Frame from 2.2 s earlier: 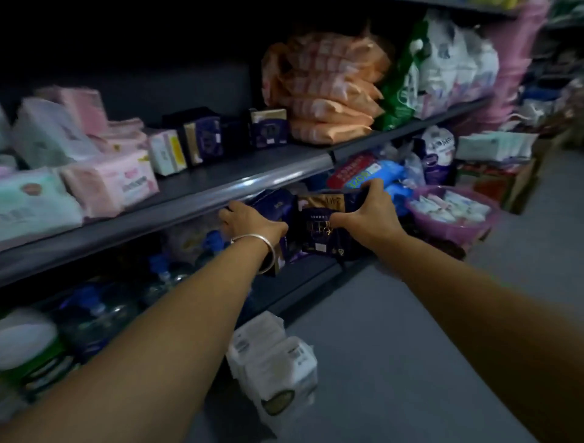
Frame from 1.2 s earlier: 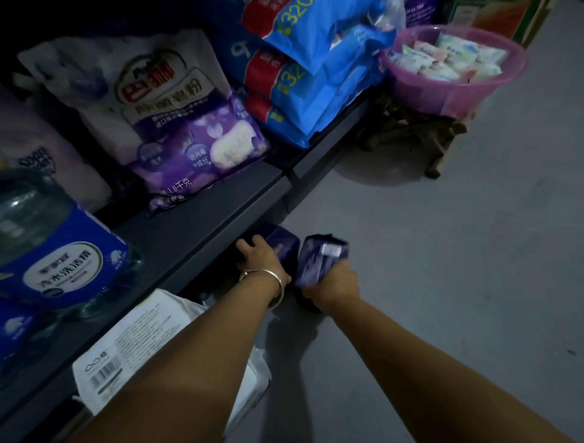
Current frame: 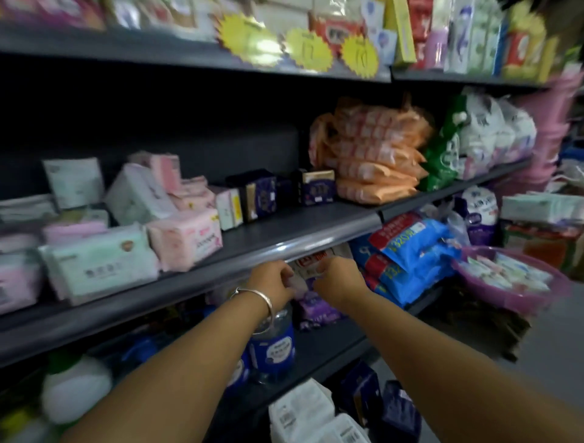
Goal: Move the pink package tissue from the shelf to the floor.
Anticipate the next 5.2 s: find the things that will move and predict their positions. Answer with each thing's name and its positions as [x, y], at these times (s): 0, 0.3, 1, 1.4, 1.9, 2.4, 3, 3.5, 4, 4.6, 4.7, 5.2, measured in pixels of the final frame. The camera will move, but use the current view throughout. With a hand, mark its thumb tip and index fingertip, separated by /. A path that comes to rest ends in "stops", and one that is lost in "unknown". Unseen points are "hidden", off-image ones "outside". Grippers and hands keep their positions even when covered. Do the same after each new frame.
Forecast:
pink tissue pack: [185, 237] [185, 237] [182, 240] [183, 240] [218, 216] [245, 216] [244, 213] [213, 200] [71, 373] outside outside outside
pink tissue pack: [193, 198] [193, 198] [193, 198] [193, 198] [193, 198] [201, 209] [208, 203] [157, 175] outside outside outside outside
left hand: [288, 287]/[289, 272] [241, 255]/[241, 237] [154, 229]/[143, 198] [139, 251]/[130, 208] [169, 221]/[157, 185] [205, 221]/[186, 190] [212, 212]/[189, 181] [167, 182]/[109, 144] outside outside outside outside
right hand: [312, 278]/[316, 273] [264, 248]/[274, 240] [165, 241]/[201, 202] [167, 236]/[200, 205] [203, 212]/[234, 187] [234, 212]/[259, 190] [235, 208]/[262, 189] [198, 195]/[244, 171] [22, 384]/[137, 297] outside outside outside

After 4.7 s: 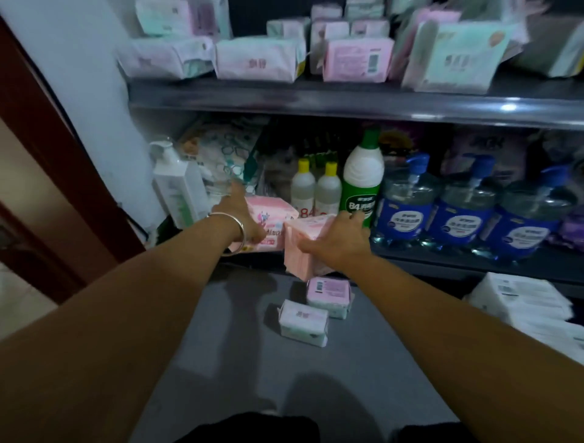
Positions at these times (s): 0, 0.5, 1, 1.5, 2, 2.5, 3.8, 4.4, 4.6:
pink tissue pack: [310, 245] [263, 277] [248, 292] [253, 296] [266, 299] [263, 303] stops
pink tissue pack: [265, 224] [249, 251] [241, 267] [249, 270] [276, 274] [275, 272] hidden hidden hidden
left hand: [260, 239]/[241, 189] [242, 271]/[234, 245] [227, 283]/[227, 262] [239, 283]/[236, 267] [258, 281]/[258, 257] [253, 276]/[261, 266] [299, 46]/[300, 17] [326, 22]/outside [335, 19]/outside
right hand: [295, 239]/[340, 213] [250, 284]/[288, 259] [235, 299]/[268, 270] [241, 301]/[274, 279] [253, 307]/[290, 284] [282, 296]/[287, 285] [340, 55]/[348, 19] [355, 72]/[359, 29] [349, 70]/[355, 37]

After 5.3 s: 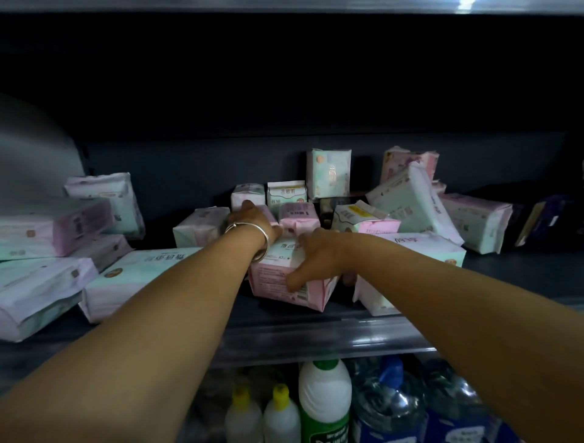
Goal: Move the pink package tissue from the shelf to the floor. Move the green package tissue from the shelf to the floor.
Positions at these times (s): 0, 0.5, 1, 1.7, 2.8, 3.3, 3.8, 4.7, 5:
green and pink tissue pack: [265, 222] [248, 185] [290, 350] outside outside outside outside hidden hidden
green and pink tissue pack: [292, 274] [292, 252] outside outside outside outside outside hidden hidden
left hand: [282, 227]/[248, 208] [243, 169]/[217, 144] [273, 336]/[248, 272] outside outside outside outside [346, 378]/[339, 338] [351, 286]/[341, 253]
right hand: [284, 283]/[295, 249] [282, 273]/[295, 219] outside/[373, 422] outside outside outside outside [417, 366]/[395, 336] [419, 287]/[412, 234]

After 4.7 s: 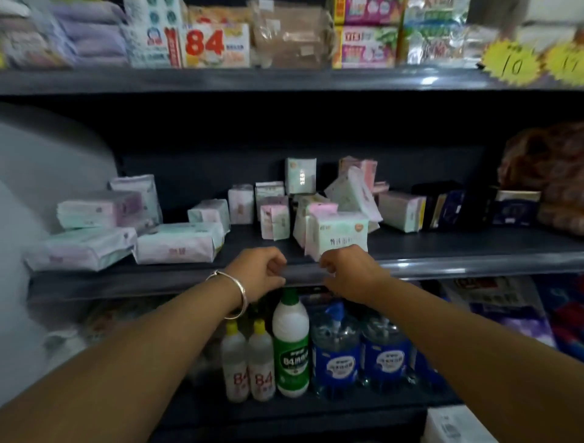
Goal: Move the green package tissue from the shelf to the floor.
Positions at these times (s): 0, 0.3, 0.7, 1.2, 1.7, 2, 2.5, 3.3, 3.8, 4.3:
green and pink tissue pack with yellow label: [313, 217] [313, 217] [318, 206] [315, 216] [309, 199] [294, 222] [292, 409] outside outside outside
pale green tissue pack: [339, 235] [339, 235] [336, 239] [344, 236] [349, 223] [355, 265] [370, 438] outside outside outside
left hand: [285, 279]/[285, 262] [295, 236]/[292, 220] [321, 200]/[313, 185] [329, 213]/[307, 200] [321, 194]/[296, 174] [308, 207]/[290, 179] [331, 428]/[299, 355] outside/[294, 425] outside/[305, 417] outside/[312, 402]
right hand: [327, 276]/[319, 264] [336, 239]/[336, 209] [343, 246]/[337, 210] [354, 238]/[346, 214] [360, 229]/[354, 204] [365, 269]/[360, 244] outside/[366, 406] outside/[340, 424] outside/[334, 426] [353, 441]/[342, 396]

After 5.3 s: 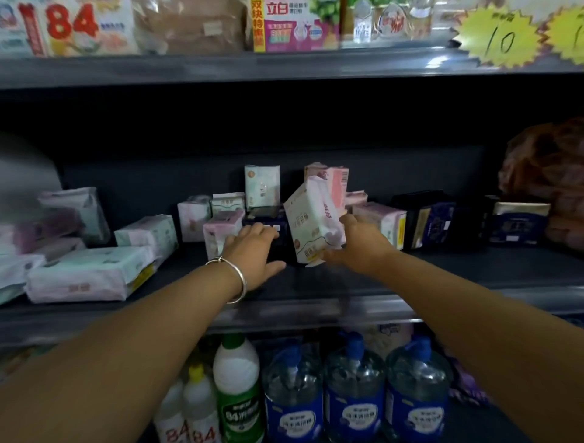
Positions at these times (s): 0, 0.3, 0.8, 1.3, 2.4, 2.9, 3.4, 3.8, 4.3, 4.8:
large pale green tissue pack: [314, 219] [314, 225] [313, 217] [311, 206] [223, 224] [224, 234] [197, 222] [139, 327] outside outside
large pale green tissue pack: [91, 273] [91, 273] [91, 273] [91, 273] [106, 275] [107, 267] outside outside outside outside
green and pink tissue pack: [222, 233] [222, 233] [232, 239] [227, 241] hidden hidden hidden [207, 249] stops
left hand: [286, 256]/[278, 225] [285, 229]/[276, 198] [252, 233]/[228, 204] [237, 237]/[211, 212] [97, 250]/[67, 246] [107, 242]/[86, 249] outside/[0, 263] outside outside outside
right hand: [320, 250]/[339, 220] [307, 223]/[335, 206] [304, 219]/[321, 204] [297, 214]/[316, 194] [160, 237]/[189, 218] [159, 250]/[183, 228] [92, 266]/[128, 232] outside/[23, 394] outside outside

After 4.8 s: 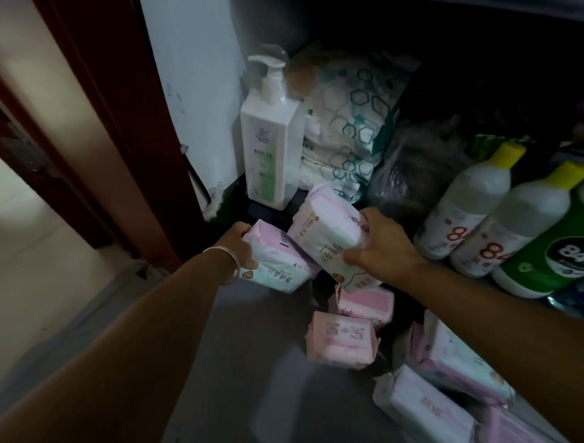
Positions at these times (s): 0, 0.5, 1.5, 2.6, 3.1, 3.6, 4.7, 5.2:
large pale green tissue pack: [332, 235] [314, 244] [256, 279] hidden hidden hidden hidden [286, 388]
large pale green tissue pack: [276, 258] [267, 256] [260, 246] stops
large pale green tissue pack: outside outside outside outside outside outside outside [428, 80]
left hand: [253, 267]/[251, 236] [244, 251]/[244, 229] [224, 262]/[234, 231] outside outside outside outside outside
right hand: [341, 255]/[353, 223] [320, 259]/[330, 229] [259, 288]/[260, 248] outside outside outside outside [516, 36]/[507, 25]

